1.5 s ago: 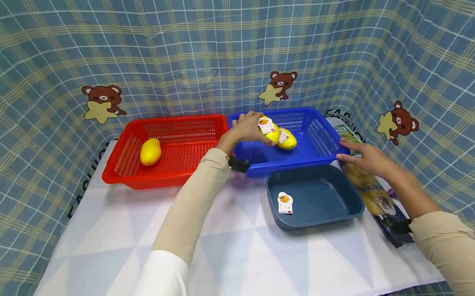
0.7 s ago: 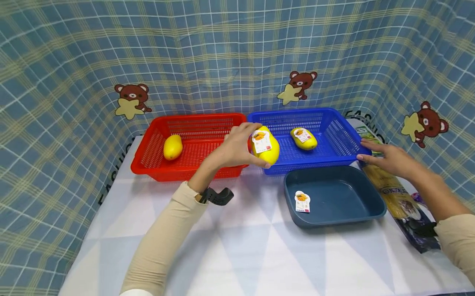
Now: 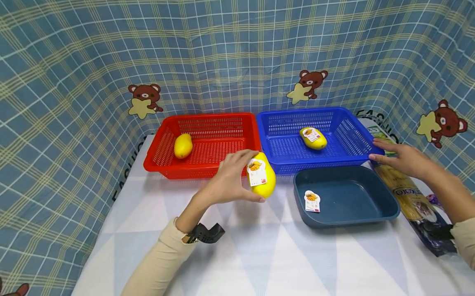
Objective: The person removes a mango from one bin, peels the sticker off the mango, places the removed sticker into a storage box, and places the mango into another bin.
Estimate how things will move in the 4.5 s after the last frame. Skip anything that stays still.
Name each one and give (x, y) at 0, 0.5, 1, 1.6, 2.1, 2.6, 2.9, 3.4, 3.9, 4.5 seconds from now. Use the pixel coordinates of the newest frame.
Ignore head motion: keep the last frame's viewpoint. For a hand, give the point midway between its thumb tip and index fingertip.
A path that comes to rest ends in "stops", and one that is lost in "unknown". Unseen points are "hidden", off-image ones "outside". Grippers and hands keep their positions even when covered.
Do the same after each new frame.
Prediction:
yellow mango: (262, 175) (254, 189) (250, 198) (250, 204) stops
white fruit sticker: (257, 172) (248, 188) (244, 196) (244, 202) (241, 203) (241, 204) (240, 205) (241, 205) (238, 204) (251, 197)
left hand: (260, 176) (252, 189) (248, 198) (248, 204) stops
right hand: (371, 147) (372, 147) (372, 148) (372, 148) (357, 153) (313, 171) (285, 182) (257, 192) (250, 197) (271, 189)

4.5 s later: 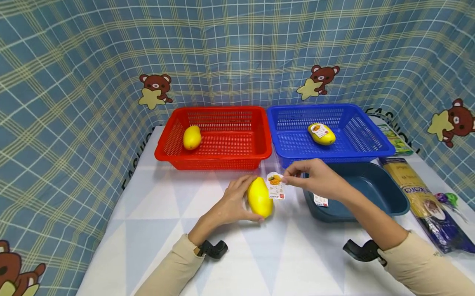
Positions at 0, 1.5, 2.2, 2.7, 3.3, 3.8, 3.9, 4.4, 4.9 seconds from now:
white fruit sticker: (276, 186) (338, 195) stops
right hand: (283, 182) (339, 192) (334, 182) (314, 180) (284, 187) (269, 191) (267, 191) (262, 195) (256, 196)

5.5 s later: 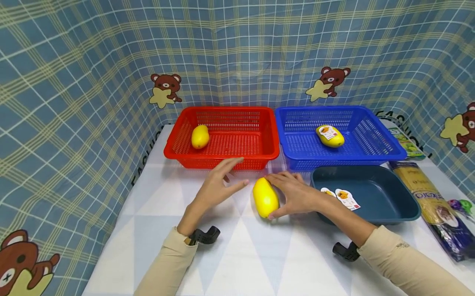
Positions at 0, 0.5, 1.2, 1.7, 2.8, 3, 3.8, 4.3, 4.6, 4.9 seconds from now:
yellow mango: (266, 198) (265, 199) (266, 194) (264, 174) (228, 114) (222, 107) (217, 131) (215, 138) stops
left hand: (244, 171) (203, 150) (169, 148) stops
right hand: (264, 197) (264, 198) (265, 194) (264, 175) (224, 114) (219, 107) (213, 130) (212, 137) (213, 136) (214, 131)

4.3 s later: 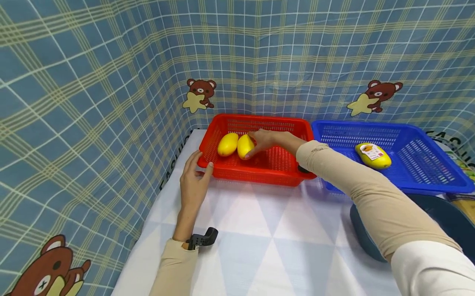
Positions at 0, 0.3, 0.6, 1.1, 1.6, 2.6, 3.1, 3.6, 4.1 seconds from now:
right hand: (244, 146) (245, 145) (248, 140) (270, 136) (315, 149) (379, 166) (409, 172) (437, 175) (459, 177)

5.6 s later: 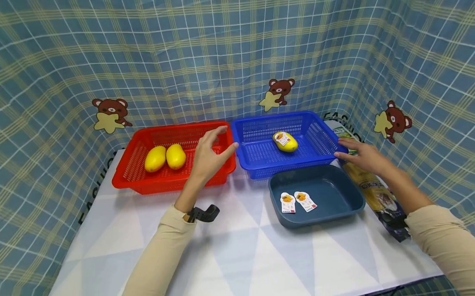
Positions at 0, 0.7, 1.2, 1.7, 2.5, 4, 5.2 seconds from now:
yellow mango with sticker: (285, 141) (285, 141) (285, 141) (285, 141) (288, 145) (302, 139) (289, 142)
left hand: (230, 135) (264, 108) (268, 110) (277, 133) (284, 145) (294, 138) (288, 141)

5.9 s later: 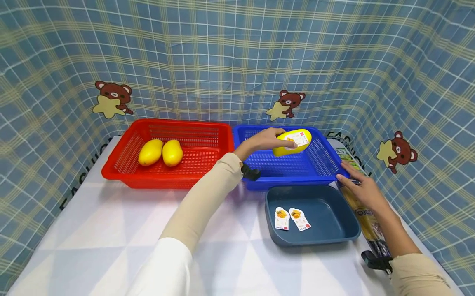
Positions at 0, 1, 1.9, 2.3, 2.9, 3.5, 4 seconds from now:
yellow mango with sticker: (292, 142) (268, 163) (241, 214) (238, 228) (241, 223) (232, 226) (232, 226)
left hand: (291, 142) (266, 162) (239, 211) (235, 226) (223, 216) (230, 224) (230, 225)
right hand: (339, 168) (339, 167) (339, 166) (339, 166) (339, 165) (340, 165) (326, 173)

